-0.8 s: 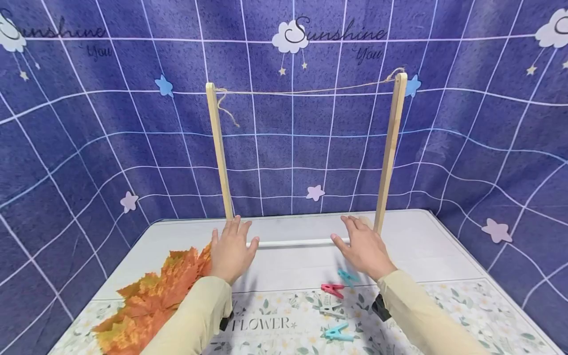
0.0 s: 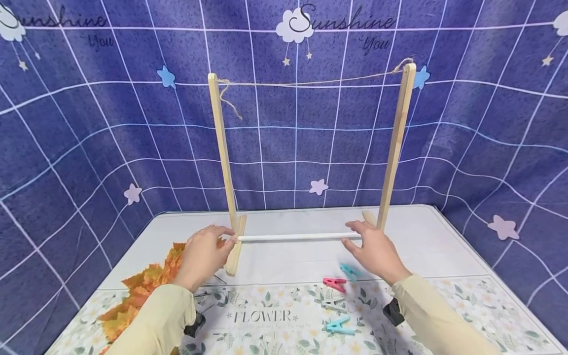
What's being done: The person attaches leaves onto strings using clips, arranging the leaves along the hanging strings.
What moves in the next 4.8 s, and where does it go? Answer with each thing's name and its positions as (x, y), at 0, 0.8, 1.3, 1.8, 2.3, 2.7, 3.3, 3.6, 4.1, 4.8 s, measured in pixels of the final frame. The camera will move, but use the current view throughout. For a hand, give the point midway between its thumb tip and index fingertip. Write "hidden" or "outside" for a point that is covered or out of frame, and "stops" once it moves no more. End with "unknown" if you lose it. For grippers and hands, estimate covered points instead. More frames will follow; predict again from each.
orange maple leaf: (122, 320) (122, 320) (122, 320) (122, 320) (122, 320) (122, 320) (131, 323) (131, 323) (140, 324) (175, 336)
left hand: (228, 236) (208, 274) (205, 297) (201, 310) (200, 313) (200, 313) (199, 313) (195, 314) (202, 309) (208, 304)
right hand: (339, 232) (338, 257) (334, 274) (333, 294) (337, 316) (338, 324) (338, 331) (339, 330) (339, 328) (338, 319)

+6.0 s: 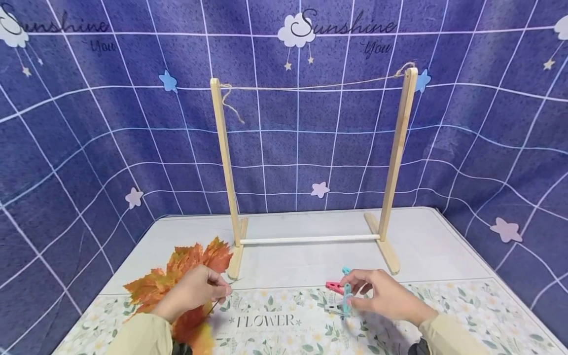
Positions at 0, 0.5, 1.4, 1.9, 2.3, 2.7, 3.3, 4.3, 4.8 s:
teal clothespin: (346, 300) (345, 279) (343, 257) (337, 226) (325, 194) (308, 161) (287, 114) (259, 78) (258, 82)
orange maple leaf: (193, 329) (213, 322) (221, 306) (244, 280) (260, 250) (262, 224) (270, 195) (272, 161) (268, 156)
left hand: (224, 293) (237, 274) (256, 255) (265, 220) (267, 194) (264, 169) (266, 137) (258, 105) (256, 101)
right hand: (337, 294) (336, 278) (334, 254) (329, 223) (315, 190) (299, 155) (278, 110) (252, 70) (251, 73)

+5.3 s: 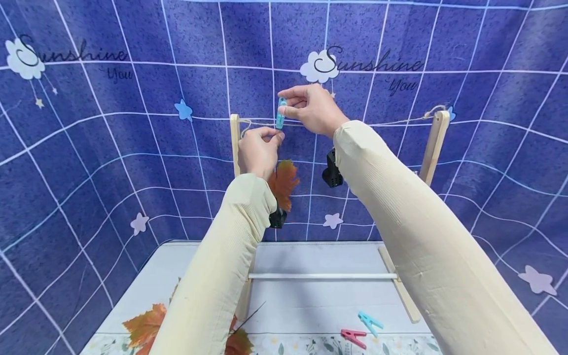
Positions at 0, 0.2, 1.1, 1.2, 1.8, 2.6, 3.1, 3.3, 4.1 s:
teal clothespin: (280, 114) (280, 115) (280, 117) (280, 117) (281, 122) stops
orange maple leaf: (283, 184) (283, 184) (284, 184) (281, 184) (281, 188) (277, 195) (276, 201) stops
left hand: (276, 133) (276, 133) (275, 134) (274, 134) (276, 138) (275, 145) (275, 143) (280, 152) (263, 204)
right hand: (274, 104) (274, 105) (272, 108) (271, 108) (274, 113) (283, 104) (313, 121) (328, 134) (350, 192)

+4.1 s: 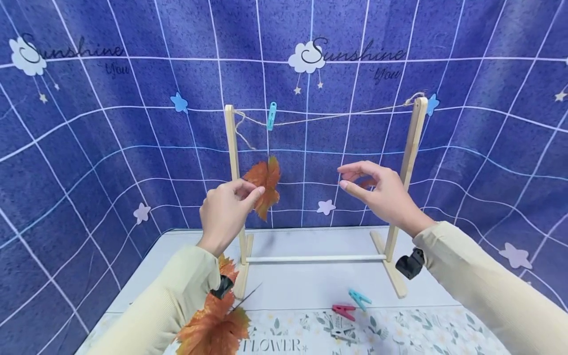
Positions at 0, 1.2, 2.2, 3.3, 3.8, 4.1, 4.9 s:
grey clothespin: (343, 334) (343, 334) (343, 334) (344, 333) (344, 332) (345, 323) (352, 300)
orange maple leaf: (216, 327) (216, 327) (216, 327) (208, 319) (226, 322) (224, 322) (244, 321)
left hand: (254, 190) (243, 270) (249, 291) (253, 293) (251, 283) (249, 279) (265, 269)
right hand: (334, 177) (359, 255) (346, 309) (343, 336) (342, 332) (342, 324) (345, 298)

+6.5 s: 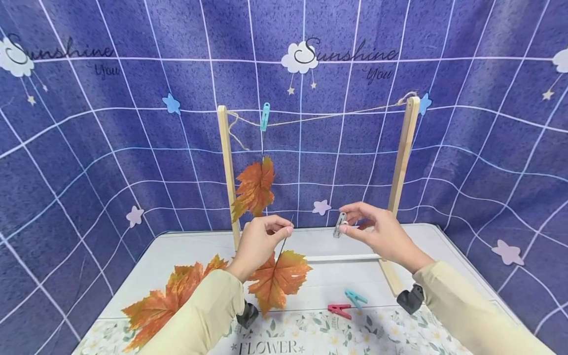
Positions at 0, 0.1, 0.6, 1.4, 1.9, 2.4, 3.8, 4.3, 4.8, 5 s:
grey clothespin: (340, 225) (339, 221) (331, 204) (321, 164) (311, 136) (305, 116) (290, 119) (291, 120) (293, 123) (293, 127)
orange maple leaf: (279, 279) (280, 277) (285, 267) (290, 240) (296, 217) (296, 198) (293, 183) (293, 182) (294, 185) (298, 189)
left hand: (287, 229) (288, 227) (293, 215) (296, 189) (295, 165) (291, 148) (285, 137) (287, 137) (288, 141) (286, 142)
right hand: (334, 221) (333, 217) (325, 197) (316, 160) (305, 131) (299, 109) (284, 112) (285, 111) (285, 116) (285, 117)

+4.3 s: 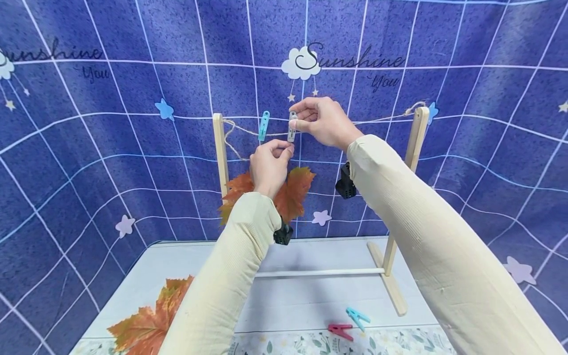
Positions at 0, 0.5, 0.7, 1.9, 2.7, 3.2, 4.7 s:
left hand: (287, 146) (288, 150) (286, 151) (288, 166) (272, 201) (250, 227) (208, 303)
right hand: (285, 118) (285, 123) (285, 124) (314, 147) (332, 185) (346, 204) (359, 268)

